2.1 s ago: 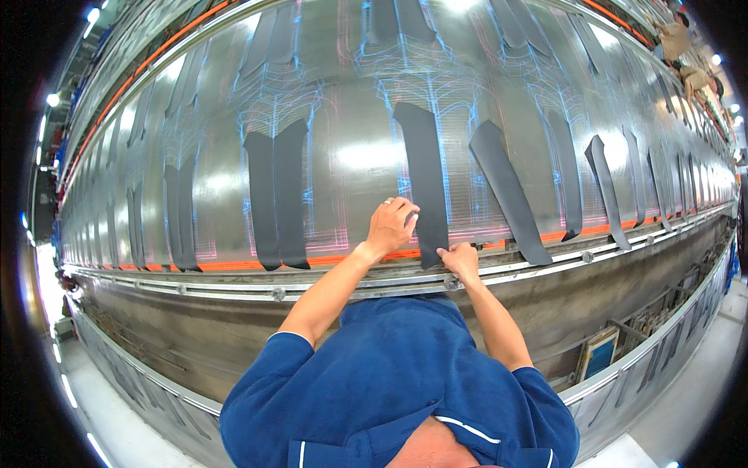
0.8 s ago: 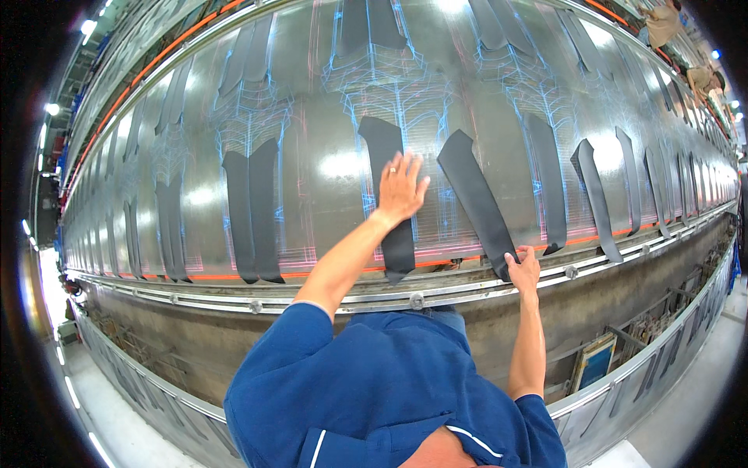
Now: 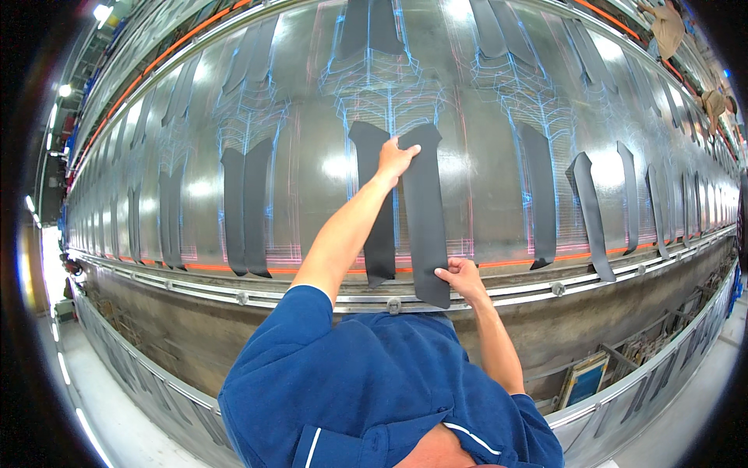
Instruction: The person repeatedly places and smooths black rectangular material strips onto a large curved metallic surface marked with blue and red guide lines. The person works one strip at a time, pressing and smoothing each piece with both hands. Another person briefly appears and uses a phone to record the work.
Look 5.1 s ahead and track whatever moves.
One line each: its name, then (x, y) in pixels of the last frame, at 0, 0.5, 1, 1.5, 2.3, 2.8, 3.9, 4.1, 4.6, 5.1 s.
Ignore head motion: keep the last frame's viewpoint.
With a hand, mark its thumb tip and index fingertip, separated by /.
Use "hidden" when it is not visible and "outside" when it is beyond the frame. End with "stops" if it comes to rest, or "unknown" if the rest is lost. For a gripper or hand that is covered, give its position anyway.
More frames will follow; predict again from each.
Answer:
black material strip: (425, 213) (414, 202) stops
left hand: (417, 147)/(407, 139) (407, 133)/(402, 133) (404, 132)/(396, 133) (403, 131)/(396, 130) (404, 132)/(398, 130) (403, 132)/(398, 130) (401, 131)/(397, 130) (401, 131)/(396, 130) (402, 131)/(394, 130) (410, 131)/(394, 132)
right hand: (437, 272)/(435, 268) (420, 263)/(422, 266) (420, 264)/(424, 267) (422, 263)/(425, 266) (425, 262)/(430, 267) (425, 261)/(430, 267) (425, 269)/(428, 276) stops

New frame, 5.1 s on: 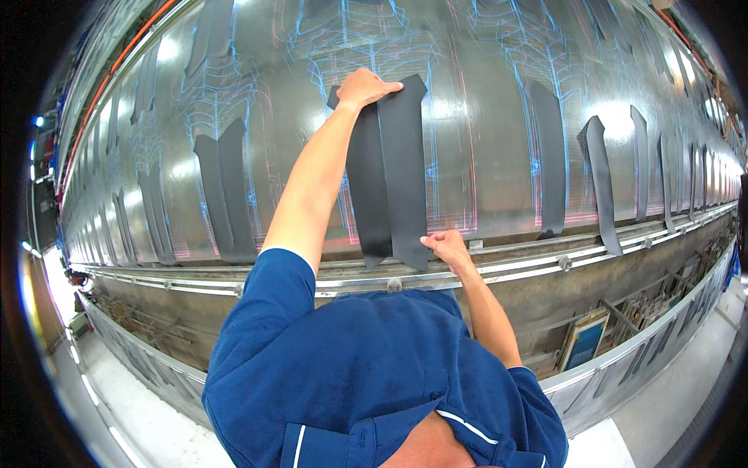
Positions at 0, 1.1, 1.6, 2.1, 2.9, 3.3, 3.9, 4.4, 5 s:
right hand: (422, 239)/(425, 246) (435, 137)/(437, 140) (425, 96)/(428, 100) (424, 97)/(428, 101) (425, 98)/(427, 102) (425, 98)/(428, 102) (425, 91)/(427, 104) (424, 85)/(427, 104) (445, 202)/(445, 218)

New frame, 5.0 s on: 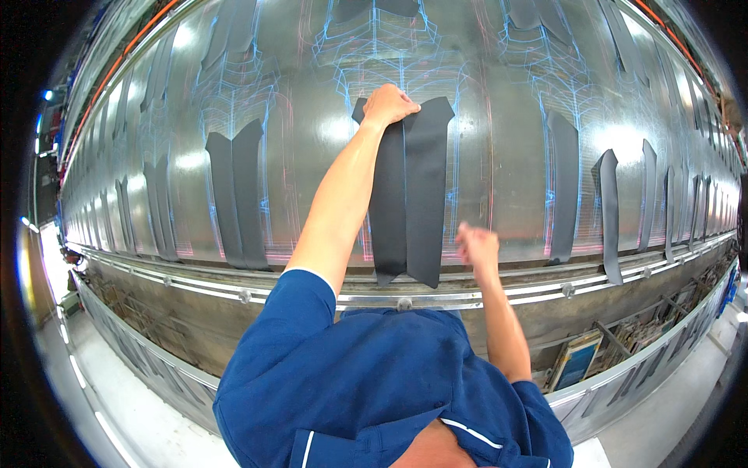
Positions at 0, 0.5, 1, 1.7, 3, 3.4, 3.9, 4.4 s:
left hand: (417, 109)/(408, 108) (417, 107)/(409, 104) (420, 106)/(411, 103) (419, 106)/(411, 106) (412, 105)/(395, 102) (432, 267)/(440, 226) (440, 185)/(429, 146) (451, 212)/(450, 173)
right hand: (461, 225)/(459, 240) (433, 276)/(440, 286) (469, 251)/(481, 270) (433, 281)/(442, 288) (433, 265)/(442, 269) (435, 263)/(446, 268) (437, 274)/(444, 275) (442, 272)/(445, 275)

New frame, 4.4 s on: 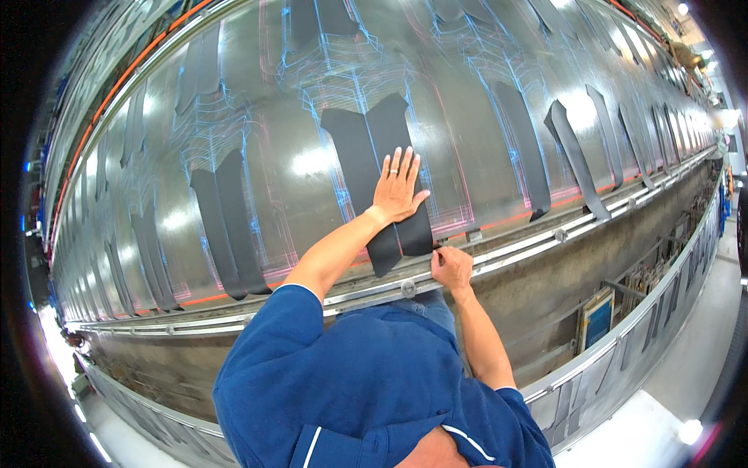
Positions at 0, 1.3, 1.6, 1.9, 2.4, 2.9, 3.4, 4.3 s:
black material strip: (574, 158) (580, 160) (568, 160) (576, 166) (561, 174) (543, 151) (541, 152) (537, 152)
left hand: (428, 192)/(417, 157) (488, 236)/(500, 204) (555, 239)/(563, 235) (570, 208)/(559, 216) (534, 120)/(529, 117) (516, 96)/(506, 98) (510, 97)/(501, 99) (508, 97)/(499, 99)
right hand: (436, 252)/(440, 254) (590, 202)/(597, 193) (584, 201)/(591, 190) (585, 204)/(579, 195) (579, 214)/(568, 196) (552, 199)/(549, 200) (552, 199)/(550, 202) (549, 204)/(548, 210)

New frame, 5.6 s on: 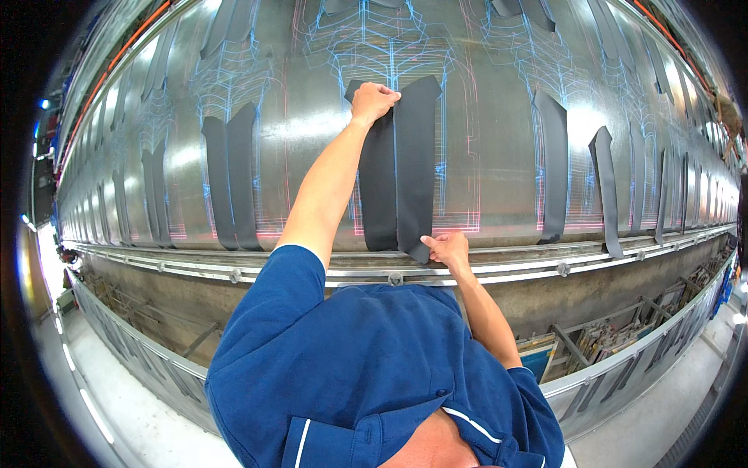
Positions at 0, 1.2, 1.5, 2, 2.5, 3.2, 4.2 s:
left hand: (398, 96)/(393, 97) (399, 96)/(392, 99) (395, 96)/(381, 94) (447, 131)/(434, 99) (448, 116)/(436, 84) (435, 207)/(433, 171) (425, 226)/(430, 194)

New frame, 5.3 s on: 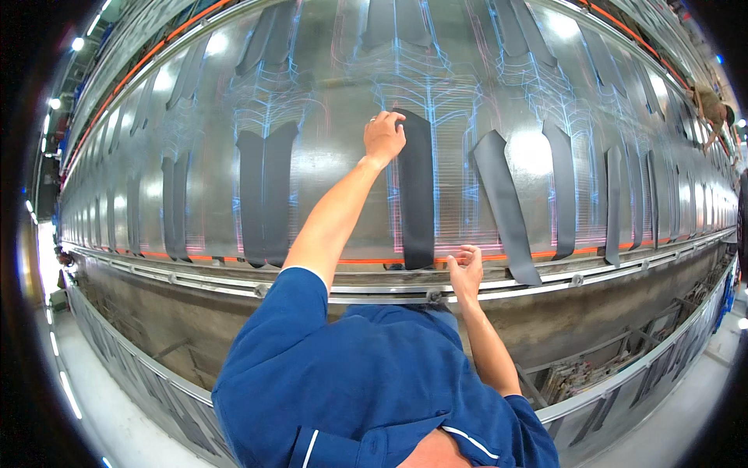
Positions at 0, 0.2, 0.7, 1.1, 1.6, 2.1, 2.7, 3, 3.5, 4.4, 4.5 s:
black material strip: (504, 206) (504, 206) (497, 218) (467, 197) (448, 189) stops
left hand: (400, 129)/(403, 122) (443, 173)/(444, 169) (494, 206)/(476, 229) (454, 129)/(445, 124) (439, 120)/(434, 120) (440, 120)/(433, 121) (437, 121)/(432, 120) (436, 122)/(431, 119) (437, 123)/(432, 120) (450, 135)/(449, 125) (462, 146)/(465, 127)
right hand: (449, 257)/(462, 245) (517, 247)/(531, 234) (508, 262)/(507, 232) (475, 253)/(471, 218) (455, 245)/(454, 246) (454, 244)/(459, 251) stops

